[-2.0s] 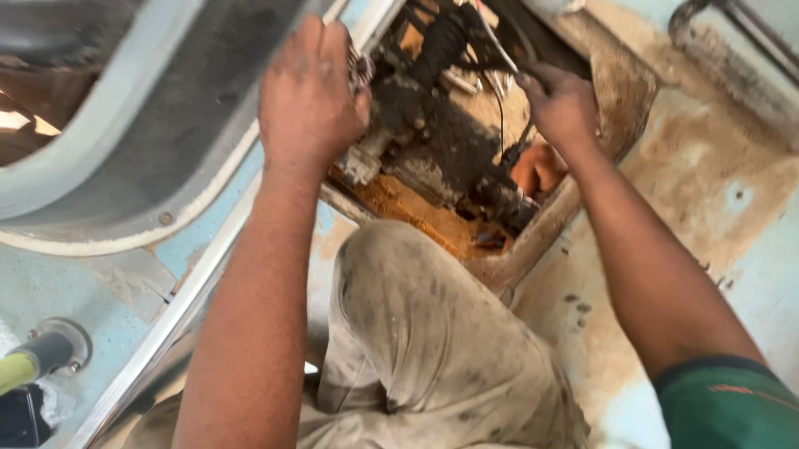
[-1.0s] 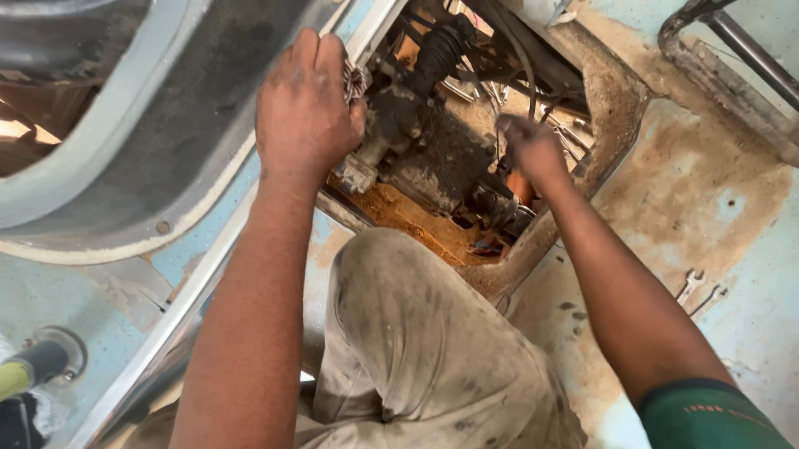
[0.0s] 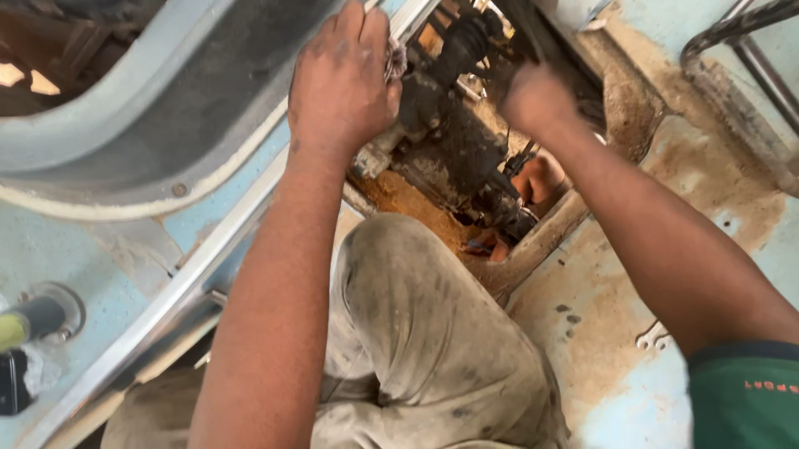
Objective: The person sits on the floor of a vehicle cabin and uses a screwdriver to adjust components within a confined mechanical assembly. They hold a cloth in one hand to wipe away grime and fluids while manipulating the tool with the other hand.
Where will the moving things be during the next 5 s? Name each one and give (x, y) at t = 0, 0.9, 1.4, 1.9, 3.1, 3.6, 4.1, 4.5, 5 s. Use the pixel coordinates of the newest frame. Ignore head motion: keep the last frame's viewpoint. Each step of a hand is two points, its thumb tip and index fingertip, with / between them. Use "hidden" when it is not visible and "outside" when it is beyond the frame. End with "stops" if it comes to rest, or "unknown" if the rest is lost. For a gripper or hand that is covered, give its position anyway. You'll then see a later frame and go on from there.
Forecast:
purple-handled screwdriver: (497, 77) (486, 85) (482, 100) (483, 78) (465, 95) (482, 101) (467, 109) (464, 107) (472, 124)
striped cloth rag: (393, 60) (395, 73) (387, 75) (388, 80) (357, 84) (375, 90) (380, 96) (392, 89) (399, 91)
left hand: (396, 91)/(375, 52) (392, 92)/(376, 54) (386, 94)/(366, 57) (386, 95)/(369, 62) (363, 91)/(360, 44) (367, 107)/(372, 55) (378, 111)/(376, 63) (379, 103)/(380, 63) (377, 100)/(383, 70)
right hand: (490, 99)/(484, 85) (501, 111)/(494, 91) (500, 115)/(493, 106) (506, 80)/(497, 78) (494, 103)/(498, 98) (500, 117)/(494, 110) (485, 128)/(476, 119) (487, 112)/(489, 115) (482, 130)/(479, 127)

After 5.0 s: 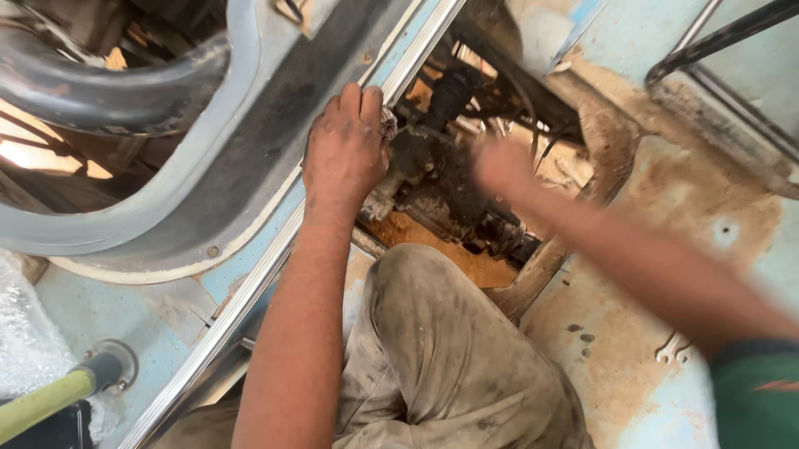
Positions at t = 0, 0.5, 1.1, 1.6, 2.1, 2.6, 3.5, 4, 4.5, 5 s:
purple-handled screwdriver: (464, 146) (473, 168) (474, 155) (473, 132) (474, 113) (486, 187) (503, 198) (473, 181) (451, 165) (497, 144)
left hand: (368, 135)/(369, 109) (369, 139)/(365, 111) (371, 138)/(365, 106) (371, 130)/(366, 101) (377, 126)/(371, 96) (379, 132)/(367, 98) (374, 139)/(364, 105) (377, 131)/(363, 96) (385, 126)/(368, 87) (375, 123)/(368, 83)
right hand: (475, 151)/(473, 148) (477, 176)/(484, 174) (477, 167)/(479, 158) (495, 135)/(503, 147) (495, 123)/(497, 119) (498, 219)/(495, 189) (500, 225)/(499, 208) (483, 195)/(479, 175) (476, 190)/(471, 168) (499, 169)/(490, 153)

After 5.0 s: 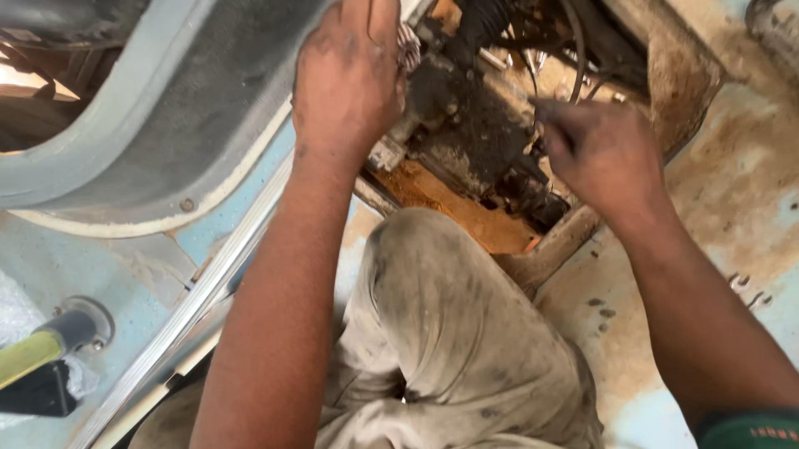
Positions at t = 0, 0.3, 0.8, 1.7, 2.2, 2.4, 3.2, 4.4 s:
purple-handled screwdriver: (533, 102) (529, 119) (485, 110) (508, 106) (487, 86) (506, 104) (476, 97) (497, 161)
striped cloth rag: (407, 49) (408, 50) (412, 32) (420, 34) (409, 36) (411, 41) (409, 25) (313, 145)
left hand: (389, 62)/(386, 6) (389, 56)/(384, 8) (379, 49)/(388, 14) (381, 44)/(395, 12) (373, 47)/(385, 1) (367, 46)/outside (373, 43)/(382, 2) (329, 149)/(310, 114)
right hand: (531, 134)/(522, 113) (531, 137)/(524, 116) (498, 141)/(491, 121) (524, 116)/(519, 98) (493, 128)/(486, 109) (519, 125)/(505, 102) (504, 121)/(497, 98) (498, 167)/(494, 146)

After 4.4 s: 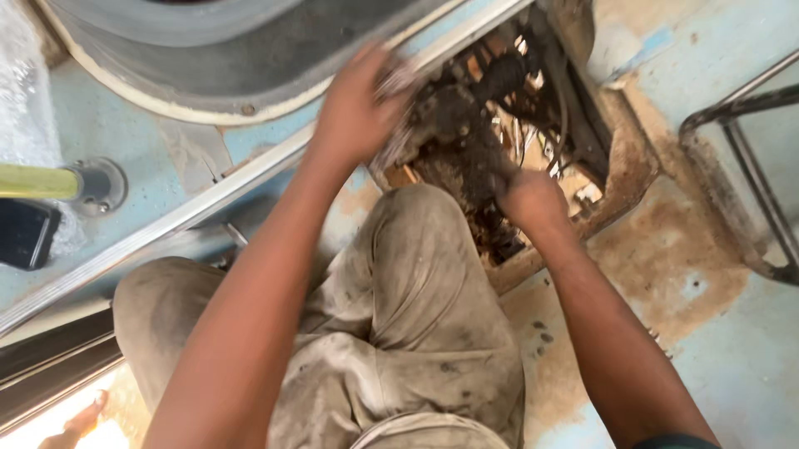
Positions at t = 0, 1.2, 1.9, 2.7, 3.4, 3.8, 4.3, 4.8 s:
purple-handled screwdriver: (502, 175) (533, 198) (546, 208) (524, 117) (503, 154) (510, 148) (505, 136) (513, 147)
striped cloth rag: (393, 87) (313, 226) (317, 231) (314, 232) (313, 232) (316, 231) (321, 228) (327, 228)
left hand: (403, 96)/(404, 61) (330, 207)/(317, 199) (336, 213)/(319, 203) (332, 216)/(313, 200) (333, 216)/(315, 201) (334, 213)/(318, 197) (341, 199)/(321, 180) (345, 217)/(331, 201)
right hand: (502, 178)/(502, 163) (529, 233)/(540, 202) (544, 239)/(557, 210) (514, 144)/(512, 128) (499, 161)/(503, 150) (503, 156)/(505, 144) (498, 131)/(513, 128) (507, 166)/(512, 156)

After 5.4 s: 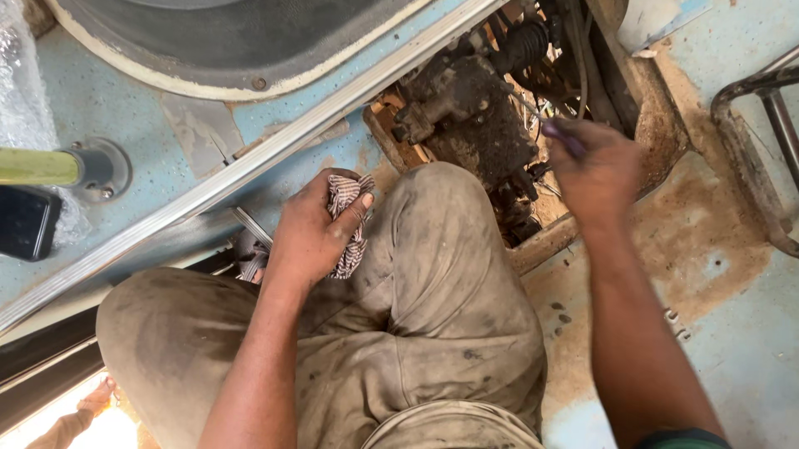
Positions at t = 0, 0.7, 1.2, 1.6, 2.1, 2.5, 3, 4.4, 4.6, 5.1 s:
purple-handled screwdriver: (544, 125) (531, 135) (534, 122) (509, 120) (532, 110) (515, 124) (519, 134) (509, 136) (519, 141) (491, 160)
right hand: (529, 141)/(529, 122) (528, 135)/(530, 119) (522, 129)/(522, 117) (521, 128)/(523, 118) (517, 129)/(520, 118) (520, 131)/(522, 117) (518, 128)/(521, 116) (510, 151)/(514, 139) (509, 151)/(514, 139) (513, 149)/(522, 139)

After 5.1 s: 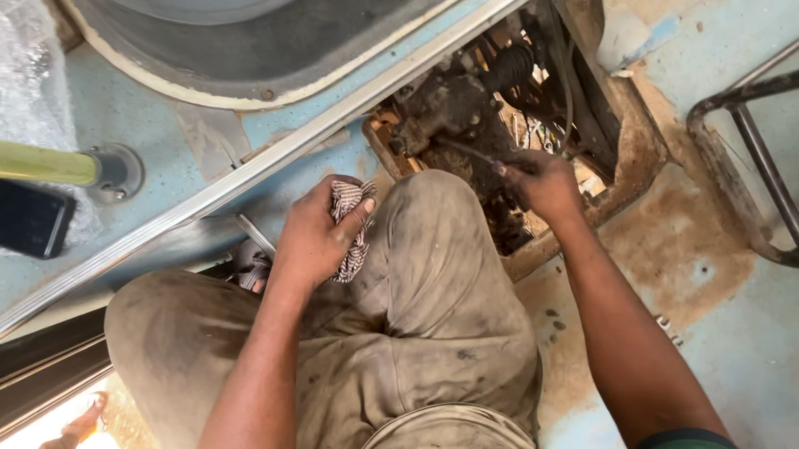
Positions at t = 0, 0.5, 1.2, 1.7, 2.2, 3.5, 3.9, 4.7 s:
purple-handled screwdriver: (492, 162) (527, 153) (538, 137) (527, 132) (544, 121) (521, 149) (492, 173) (456, 189)
striped cloth rag: (351, 222) (351, 213) (361, 112) (364, 103) (365, 93) (362, 87) (365, 86) (375, 92)
left hand: (371, 196)/(352, 182) (370, 199)/(348, 179) (368, 124)/(353, 94) (376, 115)/(358, 62) (376, 111)/(360, 58) (371, 105)/(357, 54) (377, 107)/(358, 57) (376, 105)/(374, 65)
right hand: (513, 150)/(521, 141) (521, 175)/(527, 162) (549, 159)/(554, 134) (532, 128)/(531, 113) (542, 130)/(542, 117) (524, 149)/(526, 155) (498, 179)/(499, 171) (466, 193)/(456, 186)

